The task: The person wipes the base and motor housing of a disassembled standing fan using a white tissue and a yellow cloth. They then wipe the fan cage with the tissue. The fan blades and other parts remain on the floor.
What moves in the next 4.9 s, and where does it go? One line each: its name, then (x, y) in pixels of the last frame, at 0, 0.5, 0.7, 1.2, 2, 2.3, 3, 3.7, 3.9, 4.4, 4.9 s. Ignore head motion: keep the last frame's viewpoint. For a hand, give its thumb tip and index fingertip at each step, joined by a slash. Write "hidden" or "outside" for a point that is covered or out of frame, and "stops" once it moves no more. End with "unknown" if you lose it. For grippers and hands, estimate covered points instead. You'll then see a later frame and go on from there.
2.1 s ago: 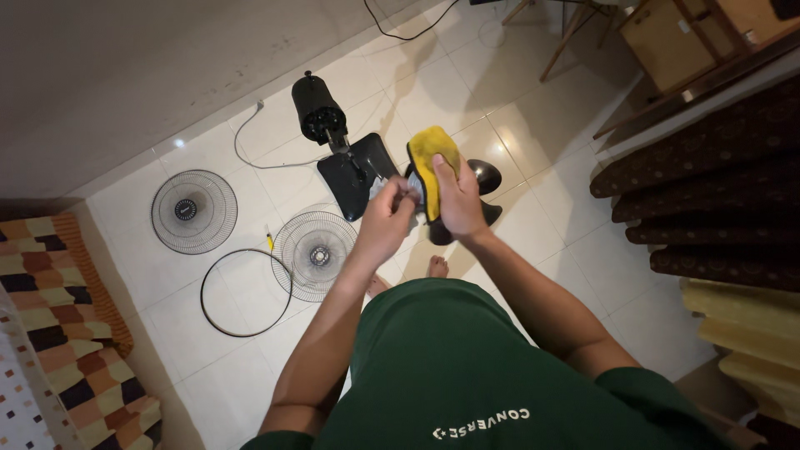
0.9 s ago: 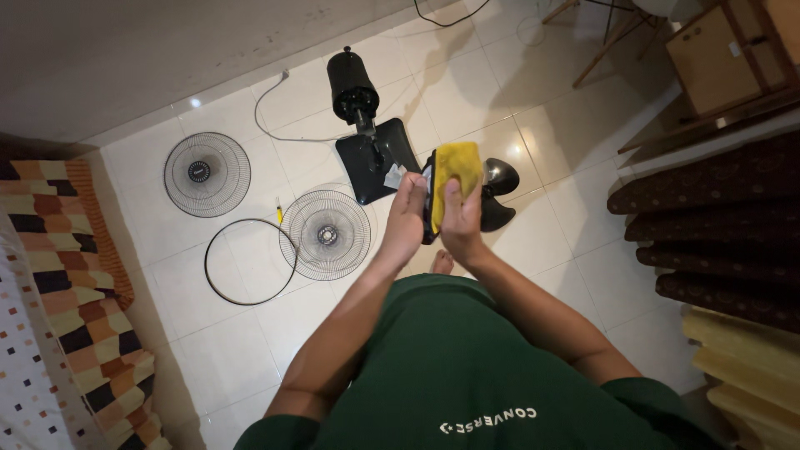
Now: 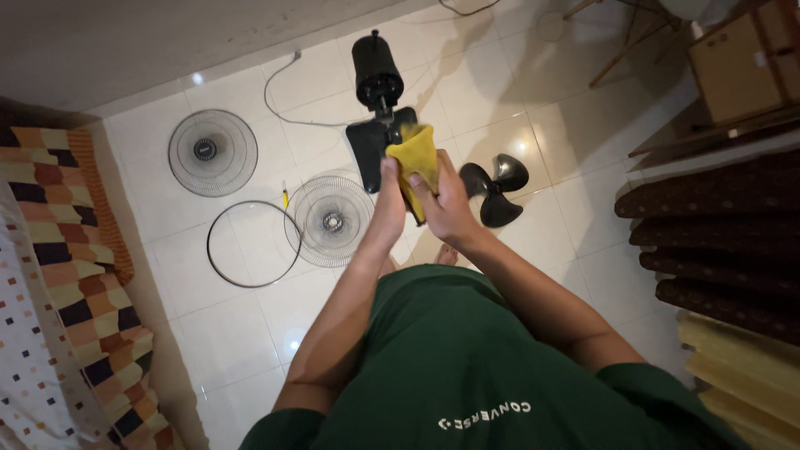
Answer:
yellow and grey cloth: (415, 162) (407, 174) (417, 154) (405, 151) (443, 221) (451, 213) (443, 221) (438, 220) (432, 216) (427, 194) (437, 197)
small translucent plastic fan nut: (420, 183) (406, 195) (401, 199) (416, 184) (445, 157) (450, 147) (436, 158) (447, 122) (452, 78) (485, 72) (477, 138)
left hand: (385, 159)/(412, 150) (378, 157)/(413, 156) (384, 160)/(411, 167) (405, 169)/(405, 156) (412, 172)/(424, 181) (397, 166)/(411, 174) (414, 156)/(443, 153) (412, 178)/(442, 187) (415, 189)/(442, 202) (422, 188)/(423, 190) (428, 193)/(428, 193)
right hand: (414, 178)/(414, 161) (405, 199)/(408, 164) (415, 160)/(414, 147) (408, 182)/(408, 152) (423, 197)/(428, 164) (456, 173)/(448, 159) (433, 205)/(432, 174) (432, 211)/(442, 190) (431, 192)/(443, 176) (466, 174)/(471, 171) (470, 187)/(477, 183)

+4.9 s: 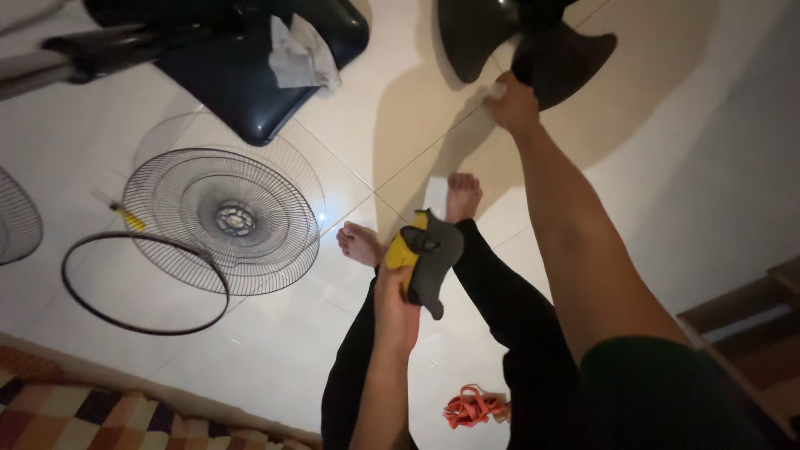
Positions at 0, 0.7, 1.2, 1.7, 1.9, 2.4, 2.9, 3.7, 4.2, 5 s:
yellow and grey cloth: (424, 255) (379, 260) (405, 299) (123, 242) (158, 216) outside outside outside outside outside
small translucent plastic fan nut: (495, 93) (321, 348) (321, 348) (321, 348) (321, 348) hidden hidden hidden hidden hidden
left hand: (400, 267)/(402, 239) (379, 271)/(371, 253) (307, 365)/(326, 320) outside outside outside outside outside outside outside
right hand: (485, 100)/(498, 81) (464, 136)/(448, 133) (426, 299)/(417, 258) (101, 213)/(158, 181) (153, 148)/(173, 145) outside outside outside outside outside

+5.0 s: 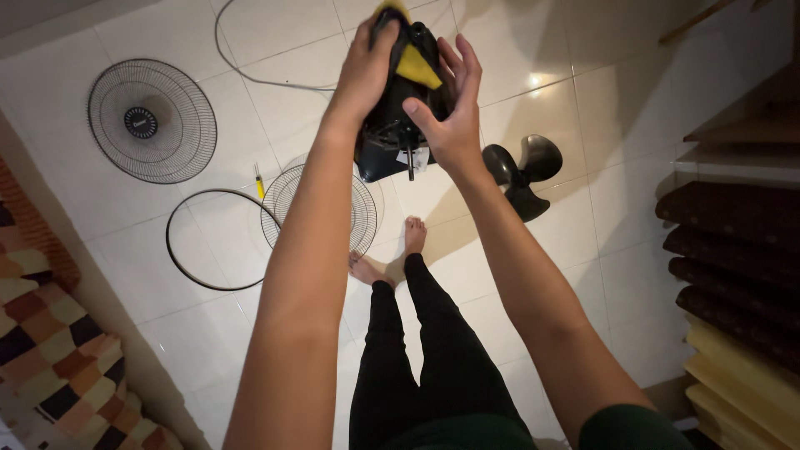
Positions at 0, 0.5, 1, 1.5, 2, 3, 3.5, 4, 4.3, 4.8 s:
yellow and grey cloth: (406, 50) (381, 61) (404, 47) (376, 50) (368, 158) (445, 53) (414, 150) (397, 130) (386, 128) (380, 154)
left hand: (391, 26)/(386, 15) (376, 68)/(354, 38) outside/(400, 21) (368, 87)/(361, 75) (350, 159)/(365, 139) (407, 91)/(363, 50) (417, 90)/(382, 48) (364, 121)/(361, 108) (347, 121)/(339, 101) (353, 150)/(344, 110)
right hand: (410, 103)/(459, 41) (424, 83)/(422, 47) (442, 84)/(439, 51) (438, 83)/(430, 52) (460, 116)/(435, 104) (459, 67)/(428, 67) (420, 129)/(410, 113) (407, 119)/(409, 100) (381, 121)/(392, 94) (379, 157)/(378, 138)

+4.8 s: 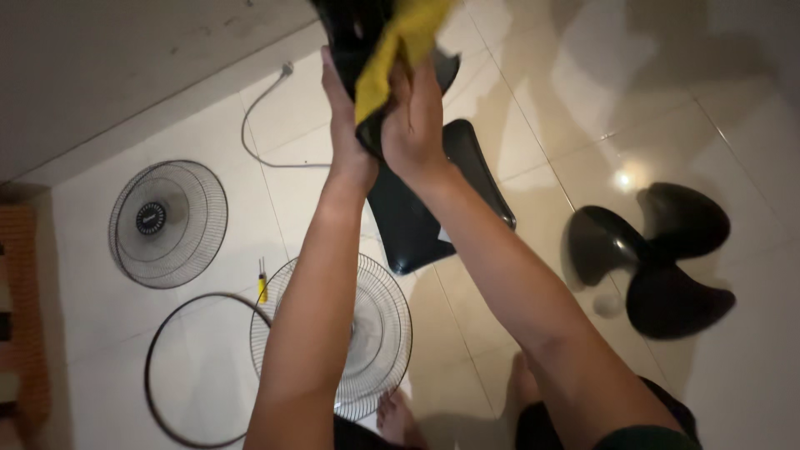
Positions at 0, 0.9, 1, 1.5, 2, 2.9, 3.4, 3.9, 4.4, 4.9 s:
yellow and grey cloth: (394, 56) (360, 73) (380, 120) (433, 165) (403, 178) (401, 176) (430, 195) (397, 237) (398, 242) (407, 249)
white tissue: (445, 234) (445, 234) (445, 234) (445, 234) (445, 234) (445, 234) (445, 234) (445, 234) (406, 295) (344, 295)
left hand: (350, 64)/(341, 30) (340, 107)/(381, 81) (338, 108)/(381, 91) (391, 165)/(409, 153) (396, 196)/(413, 181) (407, 276)/(377, 244) (397, 293)/(369, 263) (395, 301)/(362, 267) (376, 284)/(356, 272) (336, 272)/(342, 277)
right hand: (392, 60)/(384, 19) (347, 100)/(347, 73) (354, 116)/(365, 105) (397, 151)/(407, 122) (414, 175)/(399, 165) (443, 189)/(429, 153) (426, 226)/(376, 203) (406, 242)/(408, 220) (416, 283)/(415, 280) (433, 244)/(438, 241)

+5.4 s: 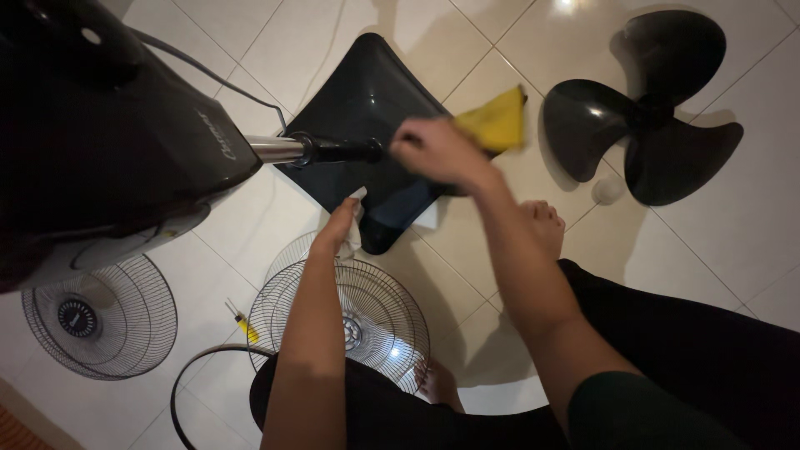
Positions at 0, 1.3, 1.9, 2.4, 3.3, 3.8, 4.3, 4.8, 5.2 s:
yellow and grey cloth: (462, 150) (400, 113) (400, 106) (372, 85) (353, 193) (308, 178) (423, 130) (399, 123) (422, 171)
white tissue: (354, 222) (358, 210) (355, 207) (358, 206) (334, 241) (319, 275) (329, 235) (342, 238) (337, 239)
left hand: (352, 198)/(354, 204) (372, 219)/(355, 216) (367, 220)/(350, 218) (368, 221)/(353, 218) (343, 246)/(338, 237) (327, 284)/(336, 267) (338, 247)/(329, 231) (353, 245)/(347, 227) (352, 247)/(340, 229)
right hand: (406, 151)/(405, 149) (382, 142)/(385, 108) (362, 108)/(362, 76) (344, 94)/(353, 55) (327, 207)/(336, 183) (303, 204)/(292, 180) (390, 139)/(397, 101) (368, 145)/(361, 112) (390, 177)/(384, 151)

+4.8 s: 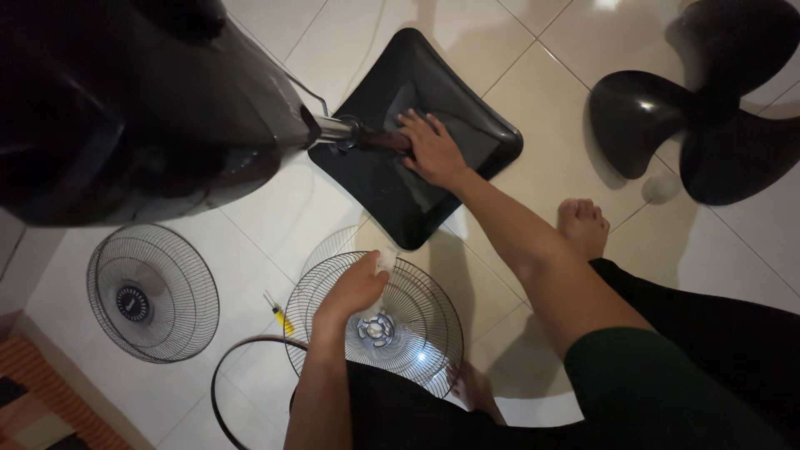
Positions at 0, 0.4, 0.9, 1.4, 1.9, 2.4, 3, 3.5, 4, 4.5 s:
yellow and grey cloth: (438, 140) (455, 191) (473, 186) (437, 174) stops
white tissue: (384, 265) (378, 260) (348, 250) (358, 247) (383, 247) (414, 250) (383, 289) hidden hidden hidden
wire fan cage with open hub: (375, 329) (375, 329) (375, 329) (375, 329) (375, 329) (363, 352) (233, 437) hidden hidden hidden
left hand: (387, 268)/(380, 247) (385, 270)/(370, 248) (337, 232)/(348, 225) (319, 280)/(325, 279) (350, 368)/(325, 389) (349, 390)/(350, 392) (269, 440)/(256, 427) outside outside unknown
right hand: (405, 161)/(402, 127) (424, 196)/(420, 169) (441, 195)/(441, 164) (358, 259)/(358, 248) (381, 229)/(379, 234) (396, 246)/(391, 240) (375, 273)/(379, 271) unknown

